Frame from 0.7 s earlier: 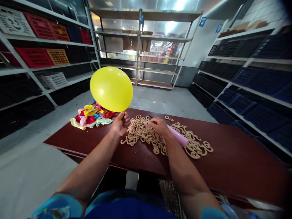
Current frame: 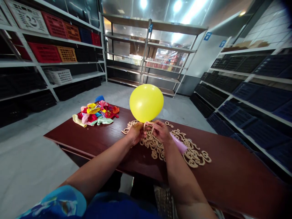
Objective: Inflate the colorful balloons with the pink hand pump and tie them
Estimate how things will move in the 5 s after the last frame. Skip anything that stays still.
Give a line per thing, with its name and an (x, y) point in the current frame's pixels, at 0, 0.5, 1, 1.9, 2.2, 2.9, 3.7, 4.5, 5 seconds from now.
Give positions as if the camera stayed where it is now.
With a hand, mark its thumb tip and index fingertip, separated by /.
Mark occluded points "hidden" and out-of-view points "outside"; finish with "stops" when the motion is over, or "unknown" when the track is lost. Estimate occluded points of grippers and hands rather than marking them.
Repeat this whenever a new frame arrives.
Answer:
yellow balloon: (146, 103) (149, 107) (151, 111) (148, 101) (138, 105) (136, 106) (136, 103) (135, 103) (129, 113)
piece of beige string: (149, 125) (152, 126) (129, 123) (138, 122) (136, 121) (137, 124) (137, 124) (137, 126) (141, 129)
right hand: (154, 124)/(154, 126) (157, 120)/(156, 124) (128, 117)/(128, 116) (141, 123)/(139, 125) (139, 125)/(138, 126) (138, 126)/(140, 125) (140, 125)/(140, 125) (139, 124)/(141, 125) (145, 121)/(145, 122)

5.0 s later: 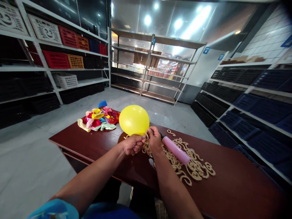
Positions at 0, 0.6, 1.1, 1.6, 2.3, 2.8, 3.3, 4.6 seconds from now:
yellow balloon: (134, 120) (145, 99) (146, 103) (146, 103) hidden hidden hidden hidden
orange balloon: hidden hidden hidden (129, 120) (145, 130) (138, 133) (117, 125) (115, 122)
pink hand pump: (174, 149) (174, 149) (174, 149) (174, 149) (174, 149) (174, 149) (170, 143) (141, 135)
piece of beige string: (146, 136) (142, 117) (142, 115) hidden hidden hidden hidden hidden
left hand: (146, 137)/(142, 141) (144, 118)/(142, 123) (124, 122)/(124, 122) (128, 118)/(128, 118) (139, 129)/(138, 128) (142, 127)/(144, 131) (123, 118)/(123, 116) (123, 115)/(123, 116)
right hand: (149, 129)/(148, 130) (150, 128)/(151, 125) (147, 130)/(147, 127) (147, 130)/(147, 127) (147, 130)/(147, 129) (139, 140)/(142, 125) (169, 145)/(173, 141) (146, 143)/(147, 131)

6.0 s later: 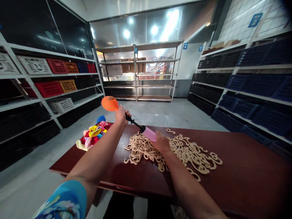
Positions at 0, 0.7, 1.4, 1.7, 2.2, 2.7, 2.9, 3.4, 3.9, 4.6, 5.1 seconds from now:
orange balloon: (110, 104) (95, 96) (108, 104) (95, 99) (117, 111) (92, 104) (107, 111) (89, 104) (107, 113) (91, 107) (103, 111)
left hand: (121, 104)/(124, 111) (112, 97)/(114, 104) (122, 105)/(125, 113) (112, 99)/(115, 108) (132, 112)/(134, 120) (111, 103)/(115, 113) (125, 112)/(128, 120) (111, 105)/(113, 114) (126, 114)/(128, 122) (113, 106)/(114, 115) (124, 112)/(125, 120)

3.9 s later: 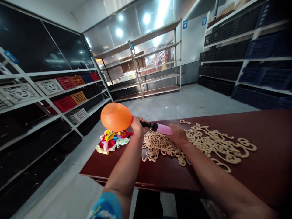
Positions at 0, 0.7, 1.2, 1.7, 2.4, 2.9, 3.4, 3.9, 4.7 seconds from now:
orange balloon: (116, 117) (100, 114) (112, 115) (104, 115) (88, 111) (117, 119) (88, 113) (113, 118) (117, 116)
left hand: (134, 114)/(138, 122) (120, 109)/(123, 117) (132, 112)/(135, 120) (125, 111)/(128, 119) (114, 106)/(118, 115) (137, 115)/(140, 123) (115, 108)/(118, 116) (134, 115)/(137, 123) (137, 115)/(140, 122)

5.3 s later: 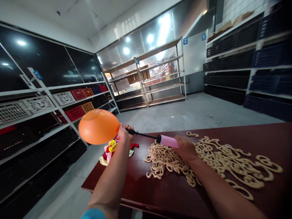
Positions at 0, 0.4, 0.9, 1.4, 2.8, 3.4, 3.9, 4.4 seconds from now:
orange balloon: (99, 127) (120, 132) (99, 129) (119, 135) (184, 123) (182, 122) (133, 122) (140, 124)
pink hand pump: (165, 141) (164, 142) (165, 141) (165, 142) (209, 151) stops
piece of beige string: hidden hidden hidden hidden hidden hidden (160, 153) (159, 146)
left hand: (123, 122)/(124, 129) (140, 129)/(142, 135) (122, 125)/(124, 130) (140, 131)/(143, 136) (177, 150)/(176, 158) (168, 143)/(169, 150) (138, 138)/(140, 141) (145, 140)/(148, 143)
right hand: (175, 144)/(175, 140) (172, 146)/(173, 142) (175, 144)/(175, 141) (168, 147)/(171, 137) (173, 145)/(169, 148) (168, 145)/(167, 145) (160, 153)/(159, 151) (164, 145)/(162, 144)

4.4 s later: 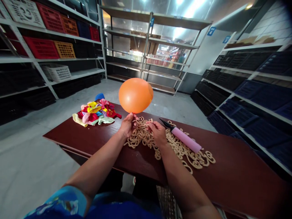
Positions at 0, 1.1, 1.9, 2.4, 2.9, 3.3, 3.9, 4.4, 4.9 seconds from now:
orange balloon: (136, 96) (149, 111) (159, 115) (140, 103) (151, 103) (141, 110) (136, 111) (136, 111) (138, 105)
piece of beige string: (145, 123) (144, 130) (129, 124) (122, 121) (136, 123) (134, 125) (136, 125) (138, 126) (138, 125)
left hand: (134, 113)/(135, 117) (144, 126)/(144, 132) (137, 126)/(139, 129) (130, 120)/(129, 125) (136, 121)/(134, 124) (134, 122)/(135, 128) (136, 126)/(138, 128) (138, 126)/(139, 130) (138, 124)/(140, 126)
right hand: (151, 124)/(148, 123) (145, 130)/(147, 128) (115, 111)/(111, 107) (140, 123)/(136, 125) (139, 125)/(138, 126) (138, 129)/(137, 130) (138, 128)/(139, 127) (140, 127)/(141, 129) (141, 127)/(140, 127)

